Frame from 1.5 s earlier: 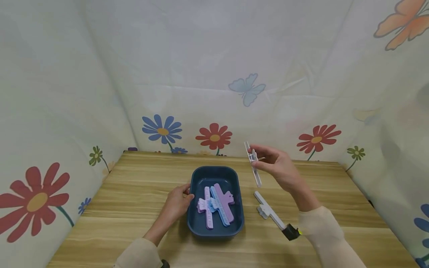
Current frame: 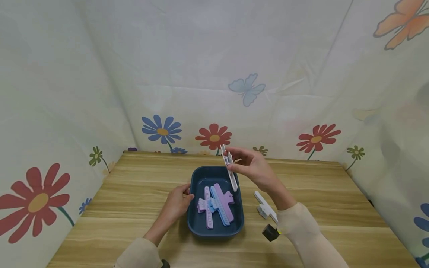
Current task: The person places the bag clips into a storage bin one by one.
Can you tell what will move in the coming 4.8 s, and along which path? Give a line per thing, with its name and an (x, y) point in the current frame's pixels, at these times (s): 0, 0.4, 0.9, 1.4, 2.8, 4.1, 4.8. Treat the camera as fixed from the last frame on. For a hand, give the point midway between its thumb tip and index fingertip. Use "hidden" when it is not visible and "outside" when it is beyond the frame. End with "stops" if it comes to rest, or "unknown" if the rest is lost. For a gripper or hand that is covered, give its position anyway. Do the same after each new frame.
pale purple bag clip: (229, 166) (229, 168) (227, 179) (226, 187) (223, 201) stops
right hand: (223, 158) (222, 160) (220, 171) (218, 180) (216, 187) (215, 164) (215, 154)

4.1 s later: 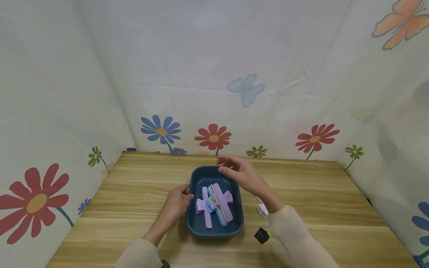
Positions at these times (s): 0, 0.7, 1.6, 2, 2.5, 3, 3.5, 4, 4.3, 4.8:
right hand: (214, 164) (214, 154) (236, 153) (248, 153) (263, 153) (275, 155) (285, 155) (283, 156) (281, 157) (276, 165)

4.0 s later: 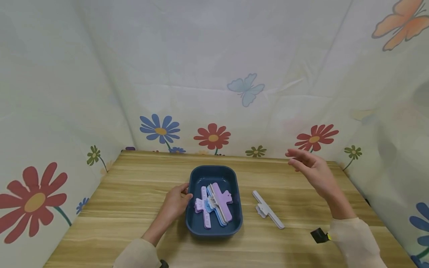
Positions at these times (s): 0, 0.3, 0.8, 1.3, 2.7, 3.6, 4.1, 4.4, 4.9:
right hand: (283, 156) (281, 157) (276, 165) (268, 177) (257, 203) (255, 207) (255, 208) (253, 207) (255, 204)

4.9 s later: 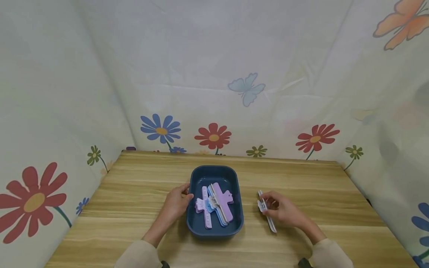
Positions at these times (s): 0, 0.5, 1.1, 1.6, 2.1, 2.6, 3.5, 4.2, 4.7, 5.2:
white bag clip: (266, 210) (269, 204) (276, 192) (282, 184) (284, 177) (287, 168) (282, 169) (265, 170) (249, 171) (236, 171)
right hand: (256, 204) (259, 194) (268, 182) (275, 174) (277, 168) (281, 158) (276, 160) (258, 162) (242, 164) (230, 164)

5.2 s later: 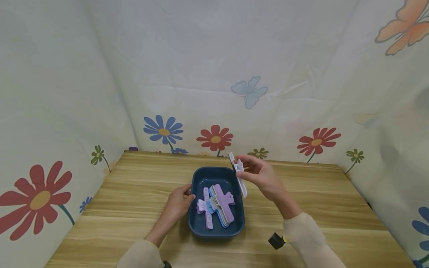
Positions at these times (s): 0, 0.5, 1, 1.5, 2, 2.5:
white bag clip: (238, 173) (235, 171) (236, 167) (236, 173) (234, 181) (232, 189)
right hand: (232, 166) (229, 163) (230, 160) (229, 164) (226, 172) (224, 180)

